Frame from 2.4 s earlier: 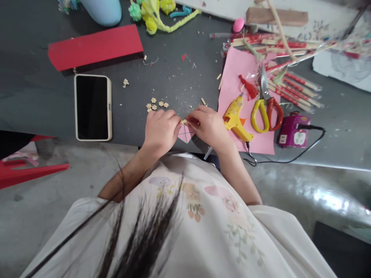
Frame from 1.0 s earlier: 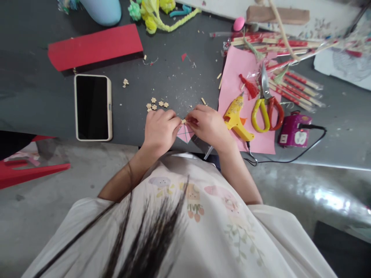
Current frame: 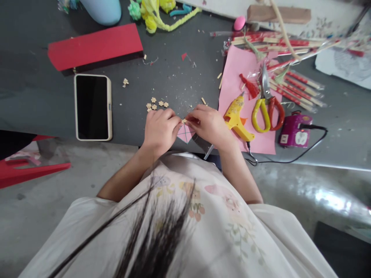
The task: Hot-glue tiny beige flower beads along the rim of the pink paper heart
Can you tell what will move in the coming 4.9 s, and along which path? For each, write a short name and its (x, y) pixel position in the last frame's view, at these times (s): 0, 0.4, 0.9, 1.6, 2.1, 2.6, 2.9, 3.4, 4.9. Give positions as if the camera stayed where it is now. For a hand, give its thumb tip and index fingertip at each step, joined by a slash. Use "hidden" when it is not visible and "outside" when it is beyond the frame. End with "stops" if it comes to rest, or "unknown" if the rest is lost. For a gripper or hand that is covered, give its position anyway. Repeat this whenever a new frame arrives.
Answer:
yellow hot glue gun: (235, 120) (235, 120) (235, 120) (235, 120) (235, 120) (235, 120) (235, 120) (235, 120) (217, 133)
beige flower bead: (184, 120) (184, 120) (184, 121) (184, 121) (184, 121) (192, 111) (190, 107) stops
right hand: (190, 121)/(187, 124) (190, 121)/(187, 123) (192, 120)/(187, 124) (191, 120)/(188, 124) (190, 121)/(187, 124) (196, 113)/(193, 115) (195, 108)/(191, 109) (246, 117)/(248, 109) (212, 141)/(206, 146)

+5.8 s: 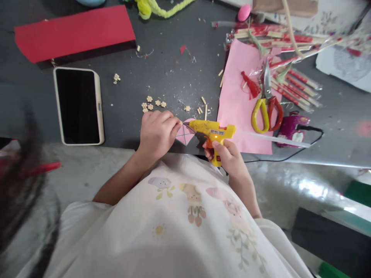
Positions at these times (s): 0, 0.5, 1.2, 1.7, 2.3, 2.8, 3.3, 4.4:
yellow hot glue gun: (213, 132) (213, 132) (214, 132) (214, 132) (214, 132) (250, 118) (238, 116) (240, 105)
right hand: (209, 140)/(206, 149) (210, 139)/(207, 149) (209, 139)/(208, 150) (209, 140)/(208, 151) (210, 140)/(206, 150) (237, 131)/(245, 121) (236, 129)/(246, 112) (193, 102)/(189, 103)

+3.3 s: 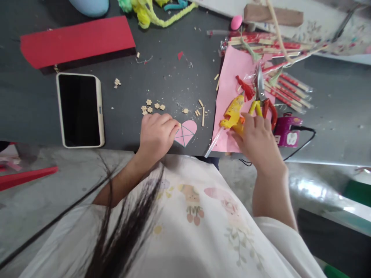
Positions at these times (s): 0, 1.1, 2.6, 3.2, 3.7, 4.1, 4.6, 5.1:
beige flower bead: (185, 111) (190, 107) (208, 112) (191, 126) (186, 125) (186, 125) (185, 124) (183, 124)
right hand: (233, 130)/(242, 114) (191, 105)/(188, 106) (205, 112)/(204, 113) (196, 127)/(193, 127) (188, 124)/(183, 124) stops

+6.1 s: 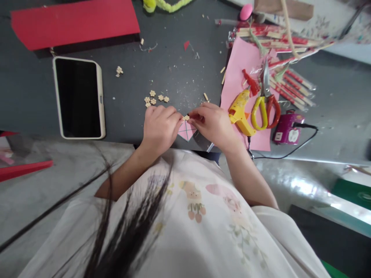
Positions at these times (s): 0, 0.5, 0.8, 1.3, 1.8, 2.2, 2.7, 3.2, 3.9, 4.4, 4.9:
left hand: (184, 120)/(180, 122) (184, 120)/(180, 122) (185, 120)/(180, 122) (186, 120)/(180, 121) (184, 119)/(179, 122) (184, 120)/(178, 120) (183, 119)/(180, 121) (184, 119)/(180, 121) (184, 120)/(180, 121) (174, 119)/(174, 118) (177, 122)/(176, 121)

